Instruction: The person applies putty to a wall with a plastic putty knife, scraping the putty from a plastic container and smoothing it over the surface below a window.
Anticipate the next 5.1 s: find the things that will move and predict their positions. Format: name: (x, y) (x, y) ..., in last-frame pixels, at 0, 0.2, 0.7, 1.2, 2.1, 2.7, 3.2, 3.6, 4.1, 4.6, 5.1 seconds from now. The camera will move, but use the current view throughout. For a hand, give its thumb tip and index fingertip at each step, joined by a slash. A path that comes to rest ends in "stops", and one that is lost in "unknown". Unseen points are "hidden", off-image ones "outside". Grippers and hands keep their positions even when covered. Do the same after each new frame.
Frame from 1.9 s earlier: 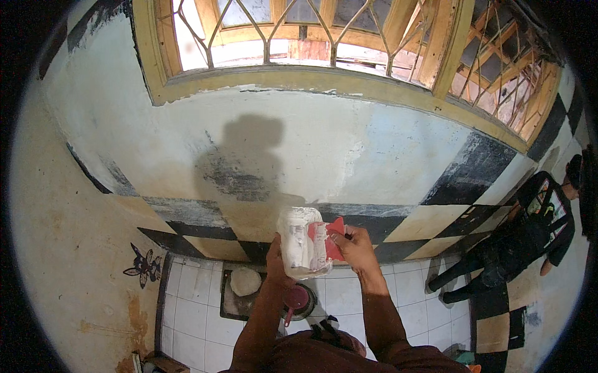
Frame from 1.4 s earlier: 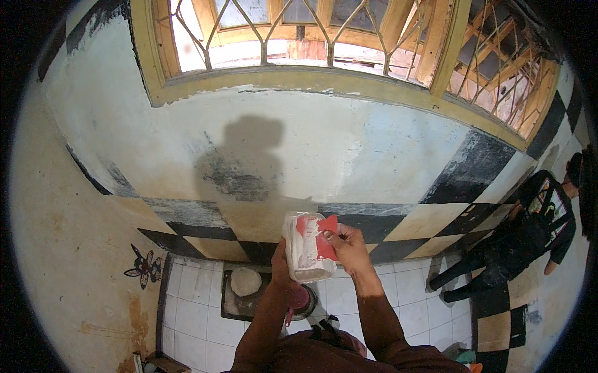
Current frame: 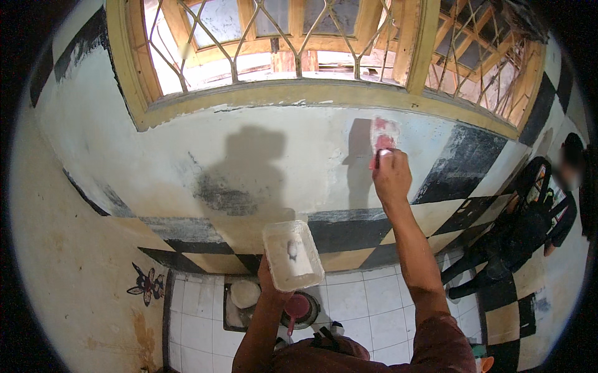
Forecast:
clear plastic putty container: (292, 256) (296, 255) (292, 260) (283, 262) (283, 260) (297, 259) (302, 258) (278, 266) (265, 270) (288, 261) hidden
red plastic putty knife: (383, 142) (376, 144) (421, 153) (317, 137) (387, 142) (423, 139) (464, 151) (412, 134) (368, 138) (394, 154) (419, 152)
left hand: (265, 250)/(284, 239) (274, 249)/(288, 239) (268, 255)/(285, 244) (267, 259)/(277, 246) (258, 258)/(272, 245) (270, 257)/(284, 244) (277, 257)/(292, 243) (251, 269)/(264, 255) (237, 274)/(251, 256) (267, 263)/(274, 247) unknown
right hand: (379, 159)/(383, 154) (368, 160)/(369, 150) (410, 163)/(418, 157) (316, 153)/(323, 147) (383, 161)/(382, 153) (416, 157)/(416, 150) (456, 157)/(461, 157) (399, 137)/(405, 136) (357, 160)/(359, 157) (387, 172)/(386, 168) (417, 170)/(418, 166)

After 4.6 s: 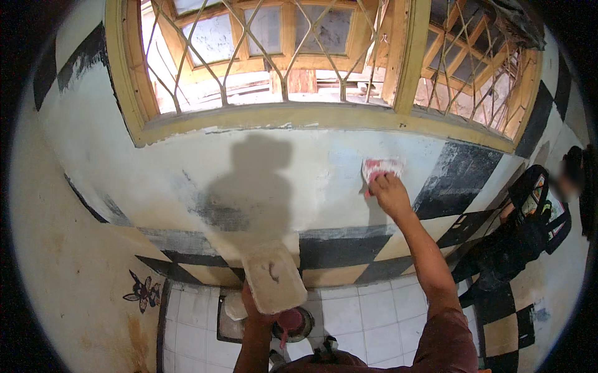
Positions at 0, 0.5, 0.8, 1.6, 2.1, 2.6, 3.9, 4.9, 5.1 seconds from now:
clear plastic putty container: (274, 278) hidden hidden (254, 289) (255, 289) (270, 284) (245, 291) (288, 278) (290, 278)
red plastic putty knife: (381, 173) (407, 171) (411, 183) (321, 157) (353, 170) (374, 188) (272, 184) (398, 164) (388, 183)
right hand: (374, 191)/(374, 187) (405, 188)/(405, 185) (411, 199)/(408, 193) (307, 172)/(309, 165) (343, 195)/(345, 189) (369, 205)/(368, 199) (268, 206)/(268, 201) (387, 188)/(386, 182) (390, 199)/(389, 196)

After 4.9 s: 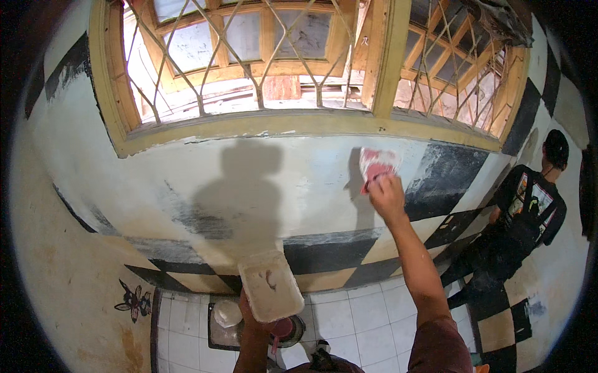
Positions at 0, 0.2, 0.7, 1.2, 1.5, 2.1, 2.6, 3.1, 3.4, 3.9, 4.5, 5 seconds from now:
clear plastic putty container: (271, 285) (273, 285) (257, 290) (238, 294) (245, 291) (241, 290) (238, 283) (255, 281) (256, 278) (263, 277) stops
red plastic putty knife: (378, 168) (370, 187) (407, 158) (308, 181) (345, 207) (232, 186) (266, 277) (277, 272) (283, 271) (289, 274) (287, 277) (281, 279)
left hand: (280, 294)/(264, 273) (265, 289)/(261, 272) (235, 290)/(248, 276) (213, 299)/(226, 282) (224, 294)/(235, 279) (220, 288)/(232, 274) (214, 273)/(232, 259) (229, 270)/(247, 260) (229, 269)/(248, 258) (234, 265)/(255, 257) (238, 268)/(259, 259) (237, 266)/(264, 258)
right hand: (368, 192)/(367, 187) (372, 202)/(371, 200) (400, 160)/(402, 156) (297, 207)/(297, 202) (348, 222)/(349, 217) (231, 206)/(231, 203) (277, 267)/(275, 259) (279, 266)/(281, 266) (287, 265)/(286, 263) (293, 267)/(290, 264) (291, 269)/(288, 267) (286, 273)/(283, 269)

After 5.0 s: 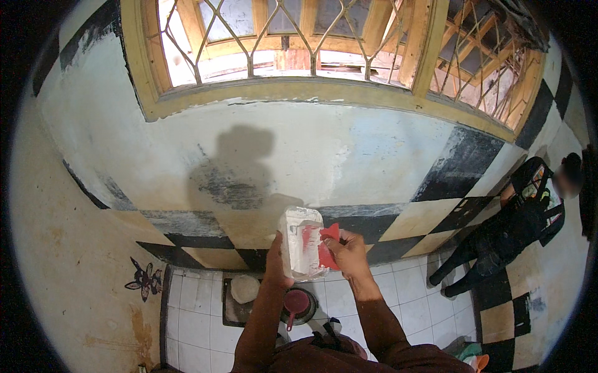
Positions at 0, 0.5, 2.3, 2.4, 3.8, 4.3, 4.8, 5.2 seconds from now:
clear plastic putty container: (303, 244) (305, 246) (300, 244) (300, 243) (290, 248) (276, 256) (277, 257) (281, 261)
red plastic putty knife: (320, 245) (313, 237) (321, 237) (320, 237) (404, 171) (387, 136) (345, 192) (428, 155)
left hand: (278, 231)/(304, 224) (284, 234)/(302, 228) (273, 233)/(297, 227) (273, 232)/(297, 227) (264, 241)/(280, 229) (250, 255)/(265, 243) (250, 253)/(265, 240) (255, 258)/(270, 246)
right hand: (325, 239)/(322, 236) (320, 229)/(316, 227) (326, 232)/(322, 231) (325, 233)/(322, 229) (398, 177)/(406, 175) (375, 149)/(380, 147) (347, 203)/(352, 198) (428, 158)/(430, 157)

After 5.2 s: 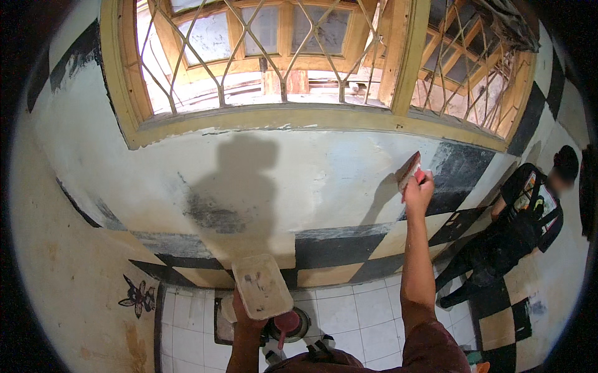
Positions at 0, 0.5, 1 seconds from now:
clear plastic putty container: (262, 286) (240, 297) (253, 293)
red plastic putty knife: (411, 174) (344, 161) (380, 178)
left hand: (236, 284)/(251, 272) (216, 296)/(232, 282) (226, 294)/(240, 280)
right hand: (412, 177)/(414, 176) (335, 168)/(341, 168) (391, 181)/(390, 170)

